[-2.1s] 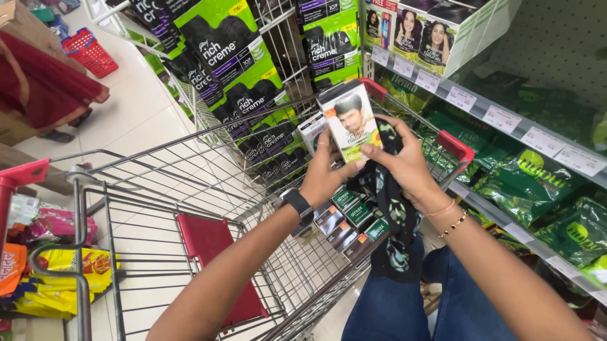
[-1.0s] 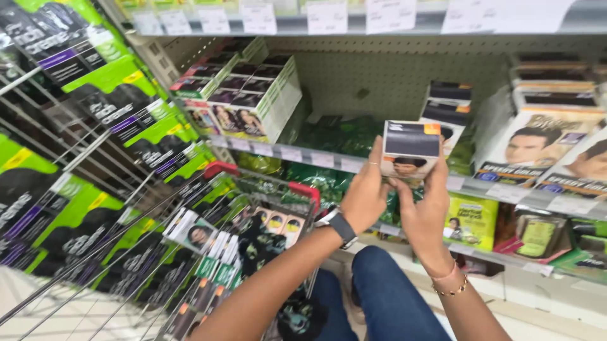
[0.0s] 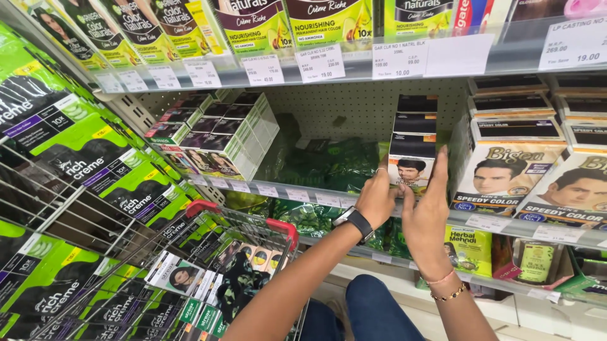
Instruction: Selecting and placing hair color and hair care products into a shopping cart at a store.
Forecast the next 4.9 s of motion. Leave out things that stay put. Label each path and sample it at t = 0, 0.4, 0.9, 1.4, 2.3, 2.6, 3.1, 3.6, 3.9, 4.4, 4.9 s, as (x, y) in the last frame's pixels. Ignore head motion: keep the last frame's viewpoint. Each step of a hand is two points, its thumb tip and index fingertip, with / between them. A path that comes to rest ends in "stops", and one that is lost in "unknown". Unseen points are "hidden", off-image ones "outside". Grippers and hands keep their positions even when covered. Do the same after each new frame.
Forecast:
black floral cloth: (239, 284) (239, 284) (239, 284) (251, 327) outside outside (240, 320) (262, 304) (254, 303) stops
men's hair color box, black top: (412, 163) (410, 160) (392, 156) stops
men's hair color box, black top: hidden hidden hidden outside outside (111, 335) (156, 309) (172, 272) (171, 274) (347, 205) (416, 179)
left hand: (396, 189)/(389, 155) (399, 186)/(385, 151) (301, 246)/(291, 210) outside outside (147, 331)/(111, 301) (171, 304)/(134, 266) (197, 287)/(165, 264) (197, 286)/(161, 260) (340, 227)/(312, 180) (406, 200)/(387, 160)
right hand: (409, 188)/(445, 150) (408, 187)/(443, 148) (303, 244)/(305, 207) outside/(245, 313) outside outside (199, 304)/(195, 256) (215, 281)/(222, 241) (207, 292)/(214, 238) (355, 233)/(370, 211) (413, 210)/(444, 180)

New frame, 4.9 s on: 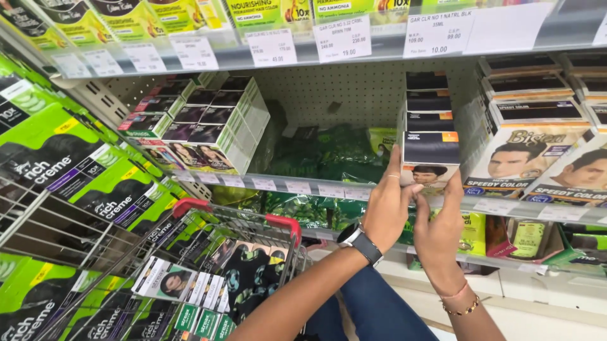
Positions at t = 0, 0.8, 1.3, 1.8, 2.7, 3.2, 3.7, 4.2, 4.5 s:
black floral cloth: (251, 277) (251, 277) (251, 277) (263, 316) outside outside outside (217, 320) (222, 321)
men's hair color box, black top: (430, 163) (428, 156) (416, 161) stops
men's hair color box, brown top: hidden hidden hidden outside outside (126, 315) (148, 325) (137, 272) (134, 261)
left hand: (414, 186)/(393, 144) (409, 182)/(396, 139) (359, 224)/(334, 182) (176, 337)/(166, 314) outside (136, 328)/(95, 274) (139, 332)/(96, 271) (106, 309)/(46, 269) (165, 296)/(122, 268)
right hand: (420, 196)/(455, 164) (418, 187)/(465, 143) (356, 224)/(370, 197) (247, 339)/(237, 307) (132, 340)/(140, 315) outside outside/(127, 296) (168, 274)/(173, 246) (167, 280)/(174, 248)

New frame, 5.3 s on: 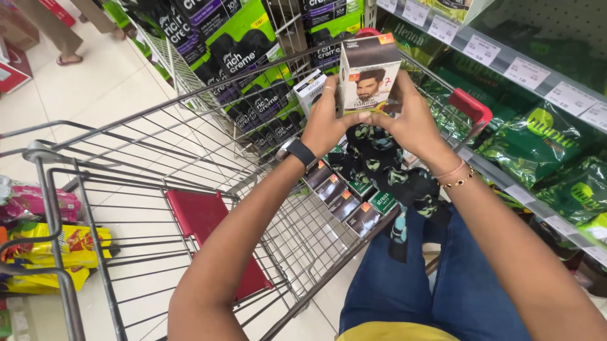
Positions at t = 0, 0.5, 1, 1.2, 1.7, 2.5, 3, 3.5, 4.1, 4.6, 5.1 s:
men's hair color box, brown top: (369, 76) (361, 77) (371, 75) (416, 56) outside outside outside outside outside outside outside
left hand: (366, 113)/(343, 75) (363, 112)/(342, 68) (365, 107)/(348, 70) (397, 86)/(377, 48) outside outside outside outside outside outside outside
right hand: (364, 116)/(379, 72) (368, 113)/(380, 73) (378, 107)/(385, 71) (409, 93)/(427, 57) outside outside outside outside outside outside outside

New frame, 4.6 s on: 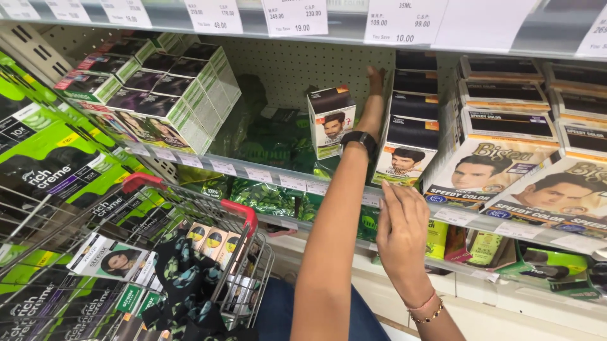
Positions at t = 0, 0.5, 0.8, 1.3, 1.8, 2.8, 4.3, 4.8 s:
black floral cloth: (188, 289) (188, 289) (188, 289) (188, 289) (188, 289) (188, 289) (197, 303) (193, 310)
left hand: (368, 70)/(382, 70) (374, 69)/(398, 76) (378, 67)/(397, 73) (374, 135)/(382, 124) (332, 137)/(310, 110) (151, 229)/(159, 221) (134, 332)/(114, 312) (132, 332)/(109, 314)
right hand: (384, 205)/(385, 183) (387, 205)/(390, 185) (393, 205)/(394, 184) (368, 212)/(365, 194) (323, 202)/(328, 170) (157, 291)/(130, 253) (102, 289)/(114, 267) (97, 282)/(110, 261)

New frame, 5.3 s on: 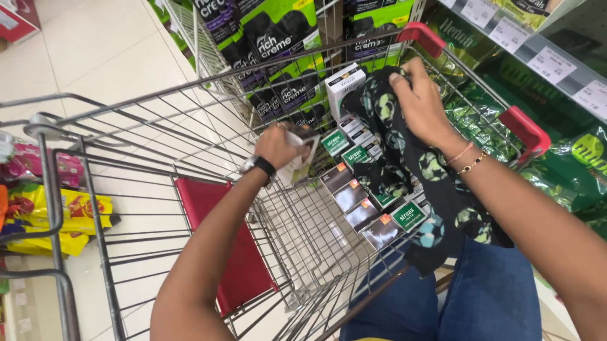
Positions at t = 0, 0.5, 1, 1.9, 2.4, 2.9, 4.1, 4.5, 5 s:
black floral cloth: (422, 175) (411, 155) (395, 154) (399, 159) (395, 151) (401, 150) (439, 190) stops
men's hair color box, brown top: (303, 156) (315, 127) (322, 121) (342, 102) (343, 94) (356, 66) (483, 71) outside outside
left hand: (304, 152)/(294, 128) (321, 124)/(310, 97) (325, 121)/(318, 91) (351, 106)/(336, 57) (354, 100)/(340, 54) (338, 66)/(312, 45) (452, 123)/(443, 92) outside outside
right hand: (395, 77)/(403, 75) (393, 68)/(400, 68) (365, 93)/(365, 83) (354, 126)/(342, 84) (363, 117)/(354, 73) (382, 66)/(394, 51) (468, 109)/(519, 55) outside outside

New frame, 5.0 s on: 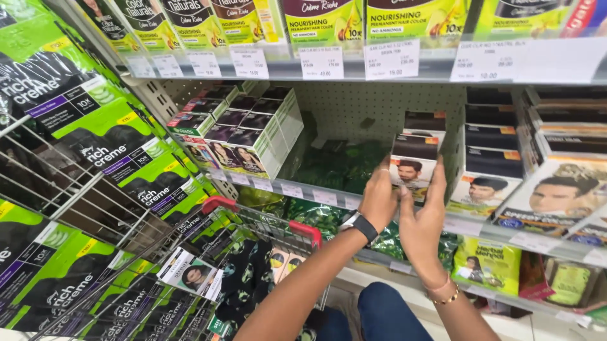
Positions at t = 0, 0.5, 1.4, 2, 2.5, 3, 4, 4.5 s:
black floral cloth: (247, 279) (247, 279) (273, 309) (269, 308) (220, 283) (218, 307) (219, 325) (228, 321)
men's hair color box, brown top: hidden hidden (220, 338) outside (166, 280) (165, 321) (167, 317) (171, 308)
left hand: (399, 188)/(393, 151) (381, 196)/(374, 159) outside/(214, 324) outside/(195, 336) (179, 296)/(164, 274) (201, 290)/(158, 245) (210, 301)/(168, 247) (213, 299)/(178, 240)
right hand: (405, 191)/(440, 158) (387, 218)/(382, 186) (250, 335)/(218, 312) (247, 298)/(238, 297) (208, 240)/(214, 229) (203, 315)/(176, 288) (207, 334)/(184, 290) (218, 319)/(205, 268)

